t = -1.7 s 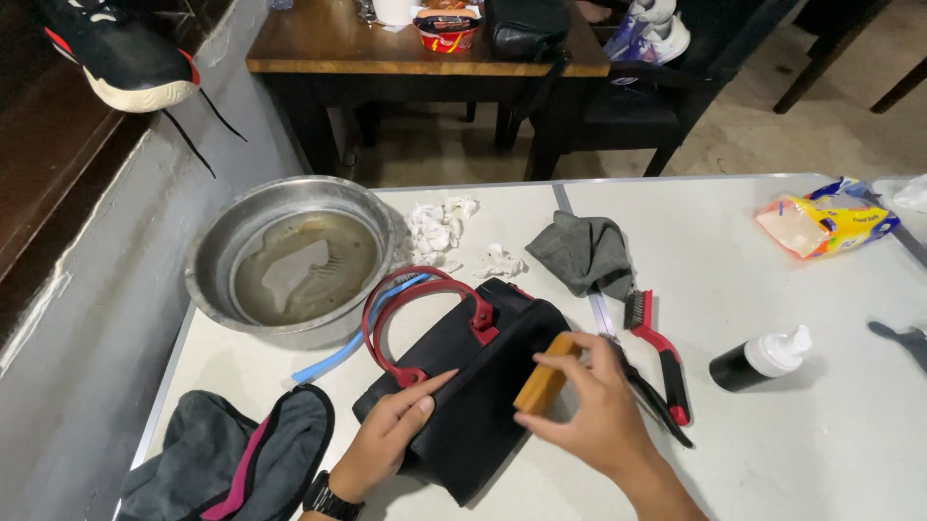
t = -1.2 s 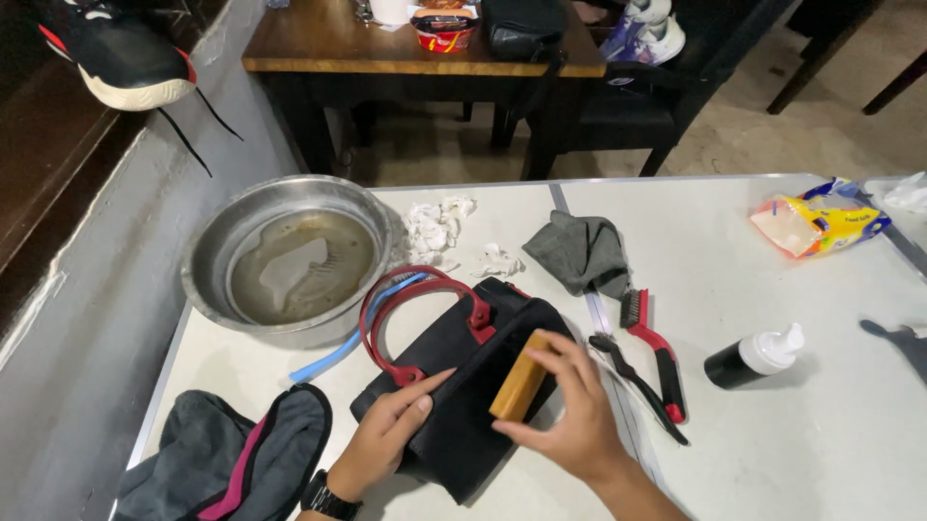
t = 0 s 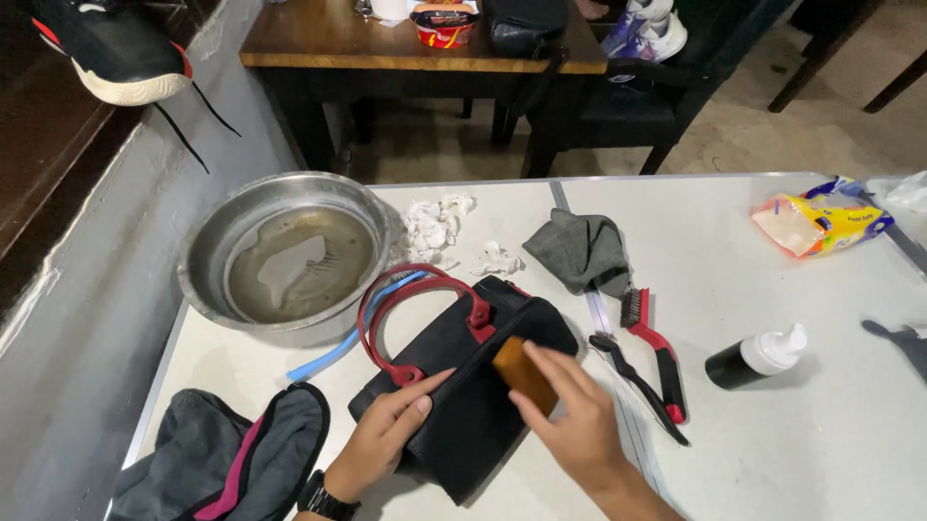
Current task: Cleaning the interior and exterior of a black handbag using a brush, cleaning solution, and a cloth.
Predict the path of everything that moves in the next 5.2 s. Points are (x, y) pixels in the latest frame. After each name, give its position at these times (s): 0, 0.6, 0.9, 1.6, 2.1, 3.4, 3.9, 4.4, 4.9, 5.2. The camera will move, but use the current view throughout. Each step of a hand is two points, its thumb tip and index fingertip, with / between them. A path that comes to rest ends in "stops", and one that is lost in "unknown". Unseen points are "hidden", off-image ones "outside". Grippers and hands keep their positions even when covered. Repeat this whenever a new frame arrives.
wooden scrub brush: (524, 375) (501, 404) (555, 347) (563, 350) (551, 364) (593, 331) (520, 371) (510, 397) (495, 402) (530, 363)
right hand: (514, 399)/(529, 346) (494, 424)/(494, 377) (547, 360)/(561, 318) (552, 365)/(562, 318) (542, 384)/(548, 329) (583, 338)/(600, 296) (521, 390)/(496, 359) (502, 416)/(485, 376) (484, 419)/(474, 391) (517, 383)/(506, 355)

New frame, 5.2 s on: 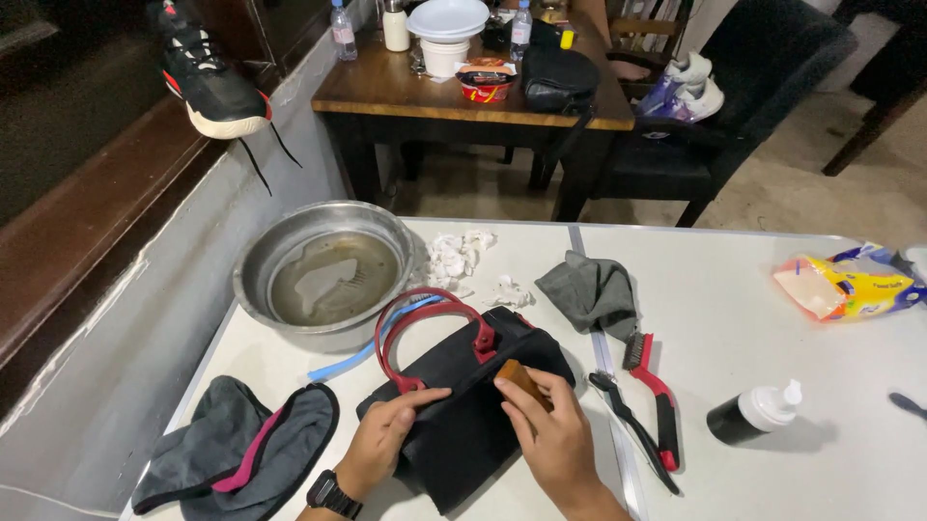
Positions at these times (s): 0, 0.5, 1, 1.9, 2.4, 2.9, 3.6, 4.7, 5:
wooden scrub brush: (523, 388) (525, 386) (535, 392) (525, 395) (531, 393) (532, 396) (522, 399) (501, 430) (549, 394)
left hand: (413, 404)/(447, 394) (405, 436)/(429, 407) (406, 437)/(430, 409) (408, 433)/(434, 407) (401, 429)/(433, 412) (401, 429)/(434, 413) (399, 429)/(432, 415) (399, 436)/(436, 414) (416, 446)/(436, 417)
right hand: (509, 407)/(501, 378) (512, 411)/(503, 373) (521, 409)/(539, 358) (524, 417)/(530, 368) (528, 413)/(539, 369) (526, 416)/(537, 375) (515, 425)/(528, 373) (487, 452)/(500, 405) (535, 408)/(555, 375)

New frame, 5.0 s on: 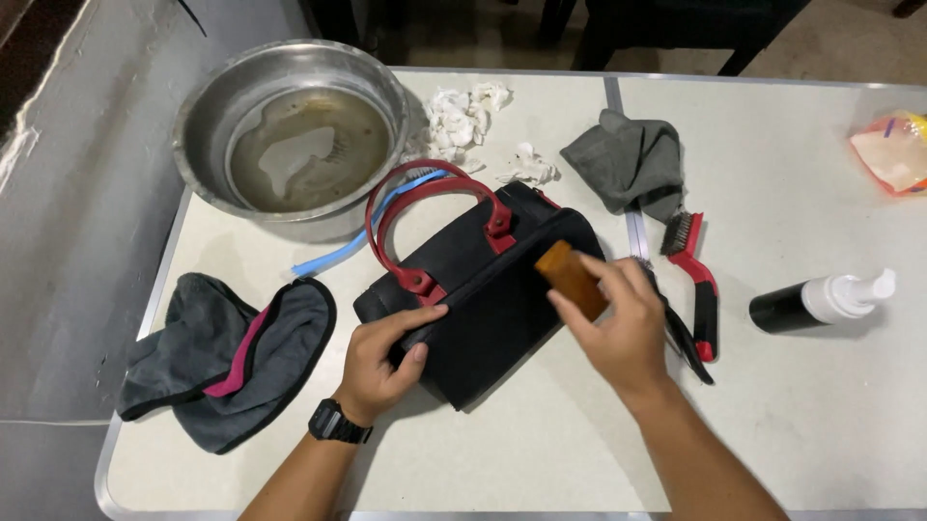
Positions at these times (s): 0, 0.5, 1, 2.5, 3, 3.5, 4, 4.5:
wooden scrub brush: (572, 281) (537, 297) (513, 313) (480, 354) (475, 376) (488, 356) (559, 284) (504, 337)
left hand: (422, 344)/(443, 311) (426, 343)/(438, 310) (417, 335)/(434, 304) (393, 323)/(433, 306) (396, 322)/(434, 308) (397, 324)/(435, 309) (413, 329)/(439, 304) (418, 333)/(439, 308)
right hand: (555, 296)/(581, 260) (524, 318)/(542, 268) (500, 336)/(516, 282) (469, 374)/(475, 317) (466, 396)/(460, 342) (475, 378)/(475, 323) (544, 295)/(567, 258) (491, 354)/(499, 305)

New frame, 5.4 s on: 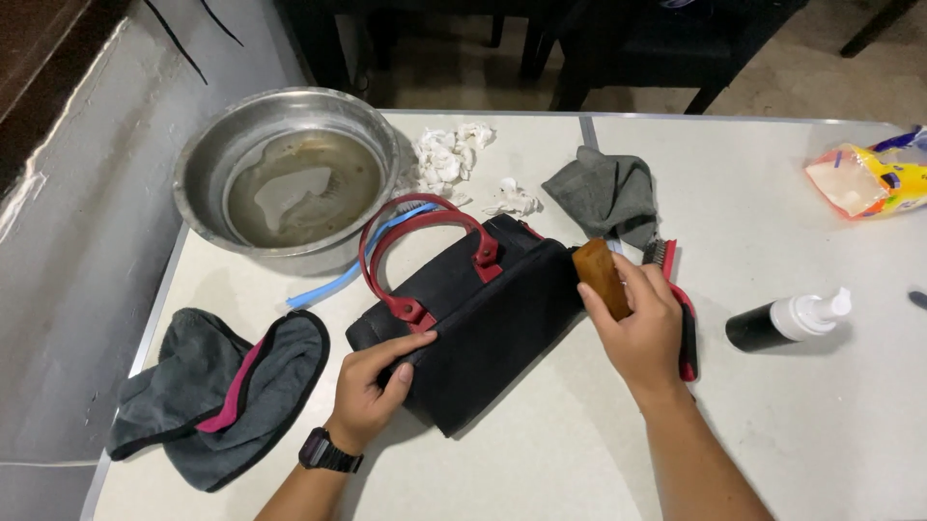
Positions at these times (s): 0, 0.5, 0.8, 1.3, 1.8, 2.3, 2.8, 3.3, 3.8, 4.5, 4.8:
wooden scrub brush: (603, 279) (593, 280) (539, 319) (565, 303) (550, 310) (543, 317) (528, 326) (518, 332) (512, 338) (494, 362) (580, 287)
left hand: (411, 362)/(431, 340) (409, 363)/(429, 338) (410, 361)/(430, 337) (402, 363)/(423, 342) (389, 357)/(422, 341) stops
right hand: (585, 288)/(614, 255) (577, 291)/(603, 255) (524, 333)/(541, 295) (548, 317)/(574, 275) (534, 327)/(557, 286) (525, 330)/(545, 288) (514, 337)/(531, 294) (505, 344)/(518, 298) (498, 356)/(510, 306) (481, 381)/(485, 330) (562, 295)/(588, 258)

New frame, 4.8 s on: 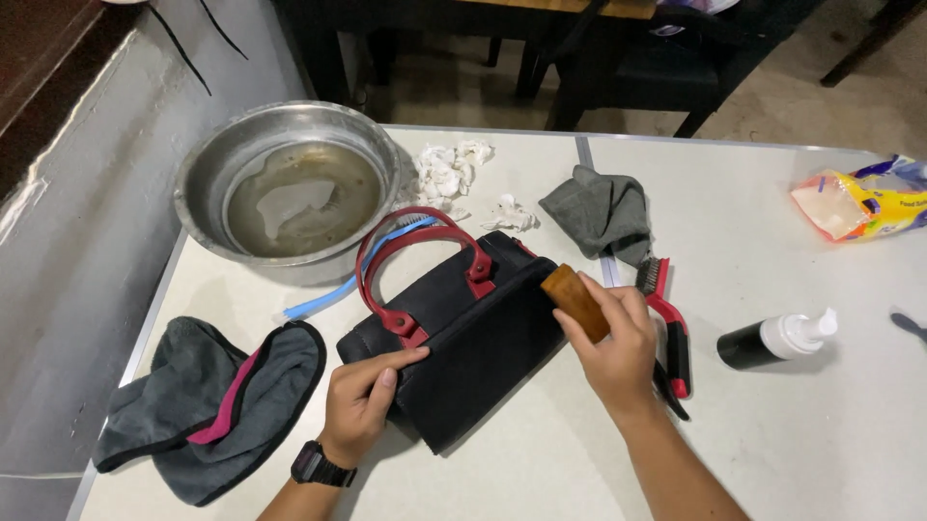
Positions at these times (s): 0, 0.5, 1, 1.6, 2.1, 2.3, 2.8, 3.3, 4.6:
wooden scrub brush: (577, 302) (579, 301) (571, 303) (600, 294) (596, 295) (562, 313) (604, 285) (595, 290) (534, 337)
right hand: (558, 310)/(585, 274) (562, 308)/(591, 273) (557, 317)/(581, 283) (582, 301)/(611, 273) (579, 304)/(609, 270) (547, 328)/(562, 288) (593, 292)/(620, 262) (578, 299)/(608, 266) (518, 357)/(530, 312)

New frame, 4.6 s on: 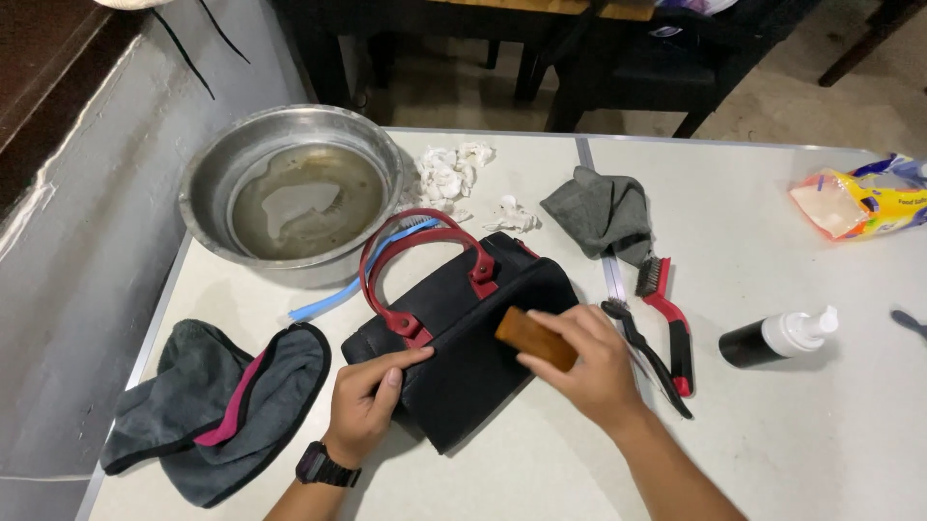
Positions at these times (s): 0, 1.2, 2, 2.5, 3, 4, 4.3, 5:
wooden scrub brush: (536, 339) (520, 346) (472, 393) (477, 374) (446, 418) (476, 413) (466, 435) (484, 406)
left hand: (397, 368)/(426, 352) (396, 367)/(424, 351) (373, 369)/(425, 356) (373, 370)/(426, 355) (371, 372)/(424, 355) (381, 367)/(426, 355) stops
right hand: (520, 358)/(532, 314) (504, 368)/(518, 319) (457, 410)/(466, 360) (462, 389)/(479, 344) (442, 441)/(438, 387) (464, 432)/(459, 384) (457, 458)/(447, 405) (474, 426)/(466, 379)

